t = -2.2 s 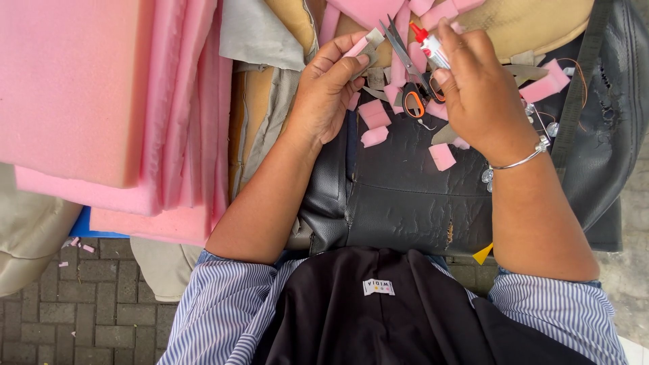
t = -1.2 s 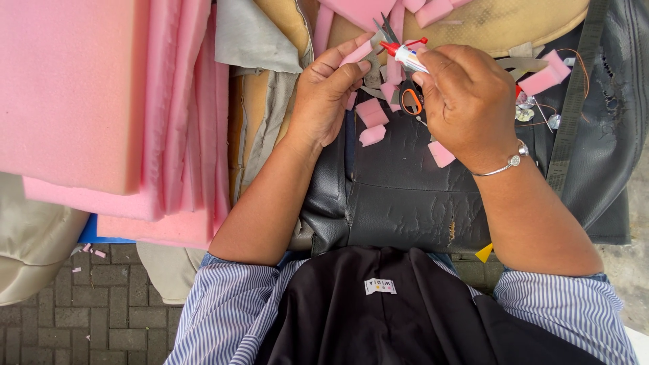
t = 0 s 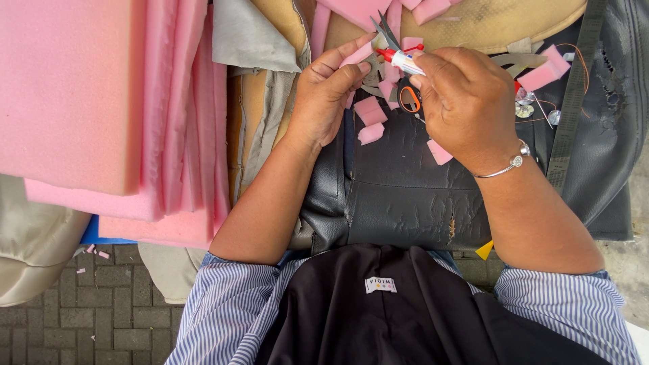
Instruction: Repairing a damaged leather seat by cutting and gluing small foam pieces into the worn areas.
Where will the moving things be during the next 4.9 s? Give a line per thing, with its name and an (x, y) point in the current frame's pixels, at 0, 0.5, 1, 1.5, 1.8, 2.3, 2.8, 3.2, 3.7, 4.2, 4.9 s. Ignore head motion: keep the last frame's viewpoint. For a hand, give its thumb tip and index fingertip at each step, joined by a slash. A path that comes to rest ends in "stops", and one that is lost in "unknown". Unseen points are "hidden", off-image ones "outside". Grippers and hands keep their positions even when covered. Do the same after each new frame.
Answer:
white glue tube with red nozzle: (407, 64) (405, 66) (406, 63) (426, 54) (456, 27) outside (500, 10) outside (470, 17) stops
small pink foam piece with grey leather backing: (359, 54) (361, 54) (362, 55) (365, 54) (364, 51) (365, 48) (366, 51) (367, 60) (374, 67) (364, 65) (371, 74)
left hand: (368, 66)/(371, 37) (367, 66)/(370, 37) (370, 67)/(375, 39) (368, 68)/(375, 40) (368, 66)/(372, 38) (366, 63)/(368, 38) (368, 64)/(369, 43) (367, 66)/(367, 45) (373, 69)/(372, 43) (367, 64)/(368, 34) (369, 64)/(367, 54)
right hand: (421, 69)/(419, 57) (420, 70)/(417, 60) (421, 66)/(421, 57) (433, 55)/(436, 42) (470, 29)/(472, 11) (524, 9)/outside (488, 20)/outside (459, 0)/outside (394, 67)/(382, 44) (383, 79)/(381, 48) (366, 92)/(376, 50)

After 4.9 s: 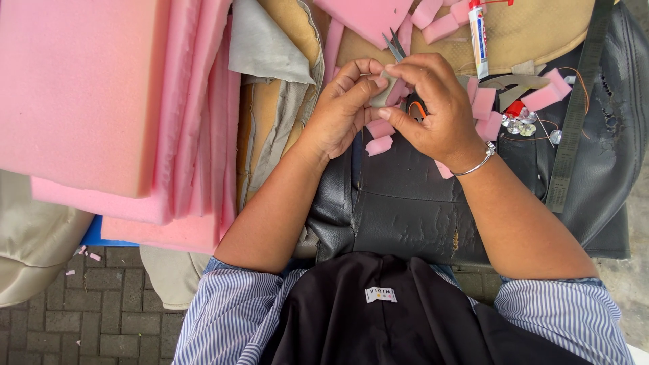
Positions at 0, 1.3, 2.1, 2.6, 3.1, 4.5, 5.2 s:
small pink foam piece with grey leather backing: (384, 89) (390, 83) (398, 72) (357, 53) (367, 60) (391, 90) (375, 83)
small grey leather strip: hidden hidden hidden hidden (404, 98) (397, 94) (380, 84)
left hand: (382, 80)/(380, 70) (401, 97)/(384, 47) (397, 86)/(388, 49) (359, 58)/(361, 42) (369, 64)/(361, 40) (392, 82)/(402, 63) (367, 68)/(386, 52)
right hand: (379, 107)/(392, 68) (403, 84)/(404, 61) (407, 79)/(412, 61) (428, 74)/(422, 61) (418, 89)/(419, 88) (410, 83)/(414, 85) (472, 57)/(485, 25)

